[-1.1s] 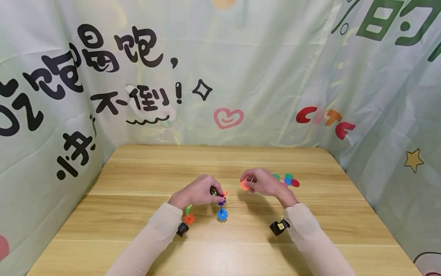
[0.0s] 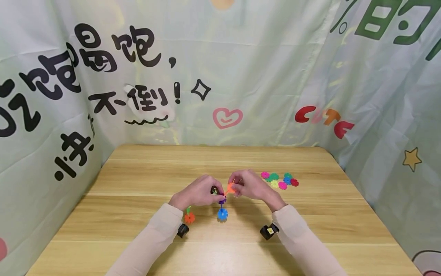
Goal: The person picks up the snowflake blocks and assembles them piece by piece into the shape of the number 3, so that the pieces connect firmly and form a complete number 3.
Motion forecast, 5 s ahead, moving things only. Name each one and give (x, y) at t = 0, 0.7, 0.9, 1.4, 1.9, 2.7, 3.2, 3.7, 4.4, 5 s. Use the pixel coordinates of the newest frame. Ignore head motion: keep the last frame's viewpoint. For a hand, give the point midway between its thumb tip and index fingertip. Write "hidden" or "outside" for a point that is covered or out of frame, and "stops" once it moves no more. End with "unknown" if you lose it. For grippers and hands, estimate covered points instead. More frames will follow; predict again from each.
pink snowflake block: (265, 175) (265, 175) (265, 175) hidden hidden (264, 175) (257, 175) (246, 176) (237, 182) (232, 182)
left hand: (228, 202) (226, 200) (227, 197) (227, 191) (228, 192) (229, 192) (230, 191) (229, 190) stops
right hand: (234, 188) (232, 188) (232, 187) (246, 175) (265, 172) (263, 178) (258, 175) (249, 179) (239, 186) (235, 186)

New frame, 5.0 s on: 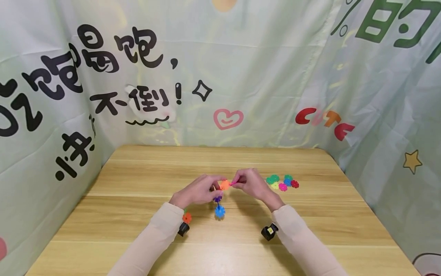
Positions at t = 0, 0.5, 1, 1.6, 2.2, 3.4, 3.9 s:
teal-green snowflake block: (271, 181) (271, 181) (271, 181) (271, 181) hidden (269, 179) (261, 180)
right hand: (236, 187) (234, 185) (233, 185) (233, 187) (247, 177) (271, 180) (264, 177)

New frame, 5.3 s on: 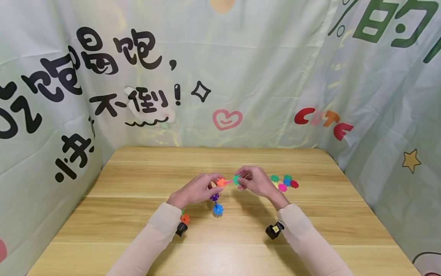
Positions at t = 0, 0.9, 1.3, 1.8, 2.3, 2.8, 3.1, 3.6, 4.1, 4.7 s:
multicolored snowflake block assembly: (215, 197) (215, 196) (214, 197) (211, 195) (212, 192) (209, 194) (207, 193) (206, 197) (207, 199) (210, 200)
orange snowflake block: (221, 182) (222, 182) (221, 183) (219, 183) (221, 177) (215, 176) (207, 175) (207, 179) (208, 181) (212, 181)
teal-green snowflake block: (236, 180) (235, 180) (234, 180) (233, 180) (234, 168) (221, 161) (209, 160) (209, 164) (212, 166) (216, 167)
green snowflake block: (274, 178) (274, 178) (274, 178) (274, 178) (274, 178) (274, 178) (274, 178) (273, 176) (255, 169) (228, 164)
left hand: (227, 185) (228, 184) (228, 183) (223, 182) (228, 175) (224, 162) (213, 161) (211, 165) (213, 168) (218, 168)
right hand: (240, 179) (239, 180) (237, 179) (236, 179) (237, 167) (251, 158) (268, 169) (273, 178) (258, 170) (233, 167)

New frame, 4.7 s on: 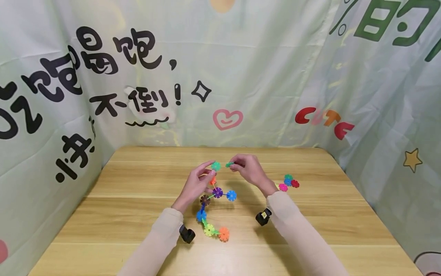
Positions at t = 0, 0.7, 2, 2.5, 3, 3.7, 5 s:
teal-green snowflake block: (216, 166) (219, 166) (218, 167) (216, 169) (208, 171) stops
green snowflake block: (229, 164) (226, 163) (225, 165) (223, 168) (213, 169) stops
yellow snowflake block: (275, 186) (275, 186) (275, 186) (275, 186) (275, 186) (274, 186) (253, 173)
right hand: (233, 167) (230, 166) (227, 166) (227, 169) (255, 167) (277, 189) (258, 172)

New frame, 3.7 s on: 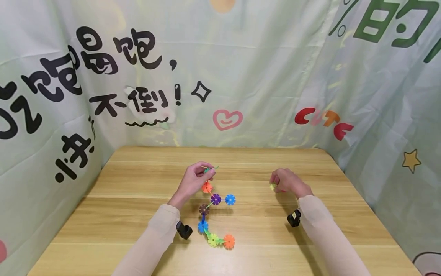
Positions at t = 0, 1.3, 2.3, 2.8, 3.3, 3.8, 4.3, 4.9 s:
teal-green snowflake block: (207, 170) (208, 171) (210, 171) (210, 171) (212, 173) (212, 173) (214, 178) (210, 183)
yellow snowflake block: (274, 186) (253, 173) (232, 166) (227, 166) (226, 168) (225, 169) (225, 170) (221, 173)
right hand: (277, 189) (258, 172) (235, 163) (230, 163) (229, 165) (228, 166) (233, 165) (262, 177)

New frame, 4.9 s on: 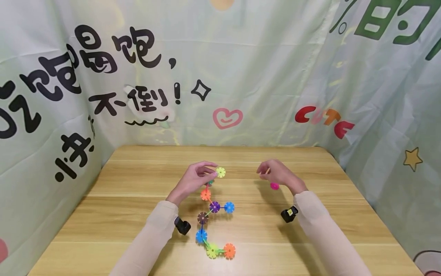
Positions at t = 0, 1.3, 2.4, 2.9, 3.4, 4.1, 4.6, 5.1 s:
multicolored snowflake block assembly: (209, 212) (211, 202) (214, 202) (213, 203) stops
orange snowflake block: (206, 195) (206, 186) stops
teal-green snowflake block: (210, 182) (204, 168) stops
yellow snowflake block: (220, 172) (217, 161) stops
pink snowflake block: (274, 186) (261, 176) (231, 162) (229, 163) stops
red snowflake block: (295, 182) (295, 182) (295, 182) (295, 182) (294, 182) (294, 181) (294, 181) (275, 170)
left hand: (221, 171) (219, 162) (223, 161) stops
right hand: (262, 176) (264, 176) (233, 164) (232, 166) (259, 164) (297, 182) (297, 182) (277, 169)

